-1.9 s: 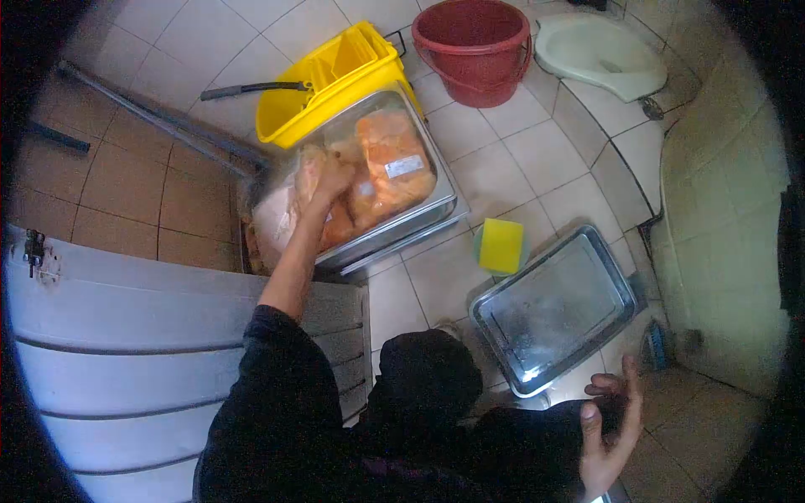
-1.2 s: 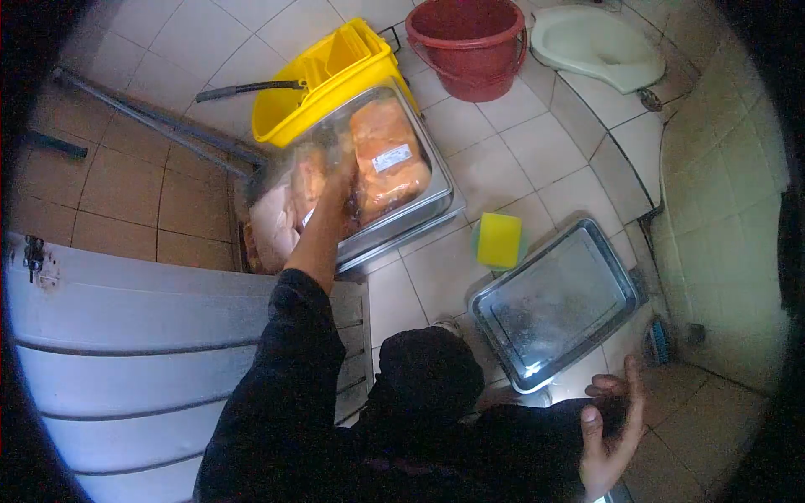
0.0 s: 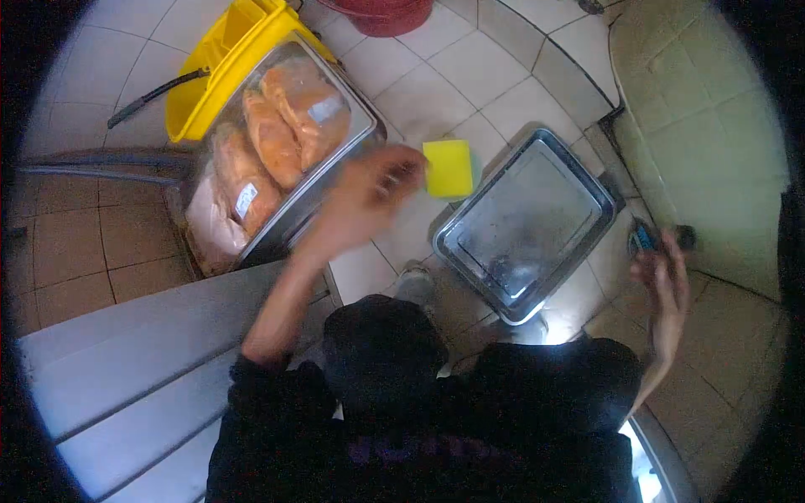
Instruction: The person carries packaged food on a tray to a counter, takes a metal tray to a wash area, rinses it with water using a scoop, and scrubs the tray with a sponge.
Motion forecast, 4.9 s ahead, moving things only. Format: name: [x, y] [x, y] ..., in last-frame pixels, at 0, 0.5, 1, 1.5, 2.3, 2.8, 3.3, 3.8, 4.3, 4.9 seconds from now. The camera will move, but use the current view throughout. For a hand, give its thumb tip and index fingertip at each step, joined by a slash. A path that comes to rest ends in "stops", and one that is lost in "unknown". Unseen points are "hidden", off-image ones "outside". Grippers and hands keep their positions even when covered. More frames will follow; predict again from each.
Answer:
left hand: [413, 178]/[410, 162] [424, 180]/[420, 171] [433, 143]/[389, 122] [428, 170]/[386, 146] [361, 216]/[325, 200] [356, 209]/[326, 210] [354, 213]/[325, 211] [337, 207]/[325, 212] [387, 221]/[377, 210] [436, 176]/[435, 173]
right hand: [657, 270]/[662, 236] [601, 259]/[604, 242] [593, 254]/[598, 237] [591, 256]/[596, 238] [575, 248]/[578, 230] [577, 261]/[582, 241] [568, 263]/[573, 240] [567, 268]/[572, 247] [563, 264]/[569, 241] [561, 272]/[568, 252]

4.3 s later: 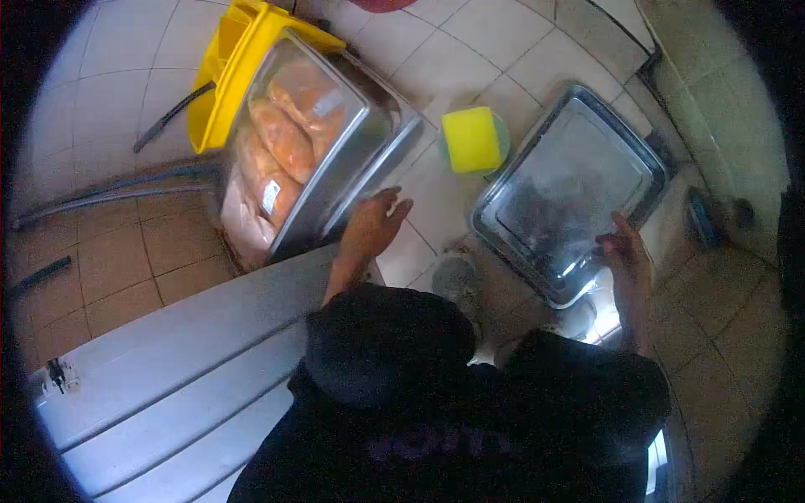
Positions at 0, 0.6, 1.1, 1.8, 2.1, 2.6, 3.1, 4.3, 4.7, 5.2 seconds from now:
yellow sponge: [472, 138] [476, 136] [478, 136] [484, 135] [492, 130] stops
steel wool scrubber: hidden hidden hidden hidden [478, 163] [471, 169] [536, 176] [602, 119] [625, 136] [622, 132]
left hand: [407, 204]/[397, 193] [460, 149]/[459, 145] [494, 155]/[493, 142] [472, 143]/[465, 143] [476, 141]/[463, 143] [470, 149]/[458, 158] [447, 140]/[438, 134] [511, 196]/[509, 165] [513, 200]/[512, 167] [517, 200]/[511, 166]
right hand: [605, 247]/[613, 217] [605, 254]/[614, 229] [608, 251]/[616, 230] [610, 253]/[624, 224] [609, 255]/[621, 225] [487, 197]/[490, 170] [535, 187]/[540, 168] [603, 125]/[608, 118] [629, 142]/[629, 137] [628, 139]/[629, 139]

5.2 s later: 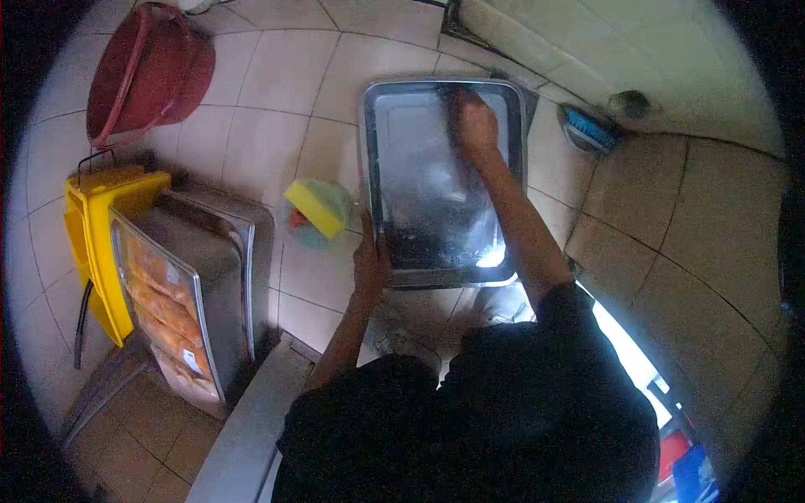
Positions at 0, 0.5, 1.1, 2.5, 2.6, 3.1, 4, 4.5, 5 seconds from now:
steel wool scrubber: [457, 102] [395, 101] [384, 158] [385, 226] [382, 243] [378, 205] [375, 260] [374, 257] [381, 253]
left hand: [385, 237]/[361, 212] [380, 233]/[362, 207] [377, 230]/[361, 207] [369, 222]/[361, 204] [367, 220]/[360, 203] [360, 221]/[358, 200] [360, 227]/[357, 212] stops
right hand: [466, 106]/[468, 103] [394, 108]/[398, 106] [380, 167]/[389, 162] [382, 226]/[384, 219] [380, 242]/[382, 237] [377, 215]/[374, 206] [382, 277]/[379, 270] [380, 263]/[380, 259] [386, 258]/[387, 256]

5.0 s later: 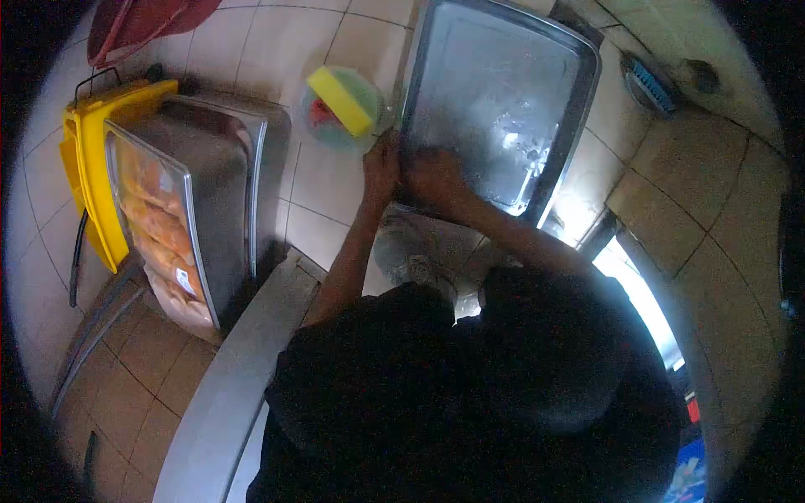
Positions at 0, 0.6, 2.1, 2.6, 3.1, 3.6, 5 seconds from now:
rectangular metal tray: [493, 111] [493, 112] [491, 121] stops
steel wool scrubber: [411, 166] [411, 146] [420, 187] [440, 197] [425, 189] [413, 186] [482, 224]
left hand: [394, 137]/[395, 132] [405, 134]/[395, 130] [409, 145]/[388, 128] stops
right hand: [416, 172]/[417, 170] [412, 164]/[416, 159] [426, 204]/[429, 198] [437, 205]/[439, 199] [426, 200]/[427, 194] [417, 197]/[417, 191] [486, 236]/[474, 231]

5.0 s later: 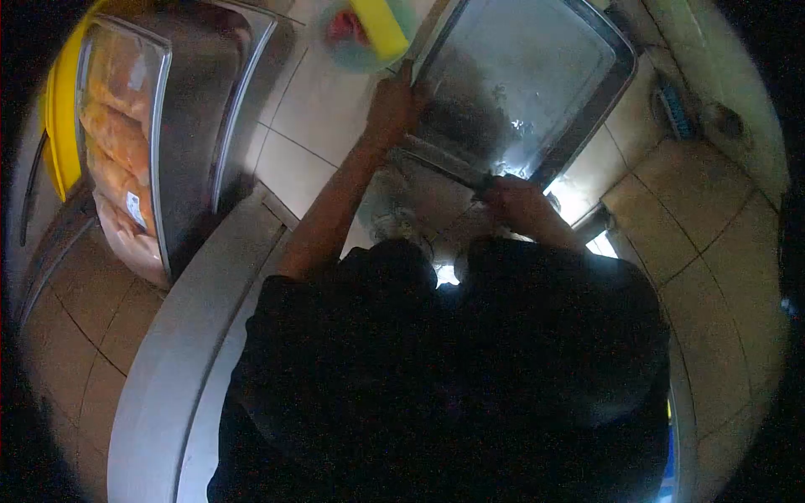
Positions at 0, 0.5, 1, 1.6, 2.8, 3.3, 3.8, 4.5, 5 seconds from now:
steel wool scrubber: [484, 187] [491, 191] [575, 152] [540, 182] [534, 165] [546, 158] [537, 166] [542, 118] [487, 138]
left hand: [424, 88]/[407, 62] [428, 80]/[410, 57] [428, 79]/[411, 59] [426, 84]/[409, 64] [442, 95]/[416, 69] [443, 95]/[421, 78] [446, 95]/[420, 77] [442, 92]/[417, 67] [437, 95]/[409, 67]
right hand: [487, 201]/[474, 193] [484, 198]/[479, 192] [570, 167]/[572, 165] [551, 192]/[554, 183] [553, 180]/[553, 170] [549, 181]/[548, 173] [539, 178]/[534, 167] [541, 147]/[536, 138] [499, 151]/[494, 138]

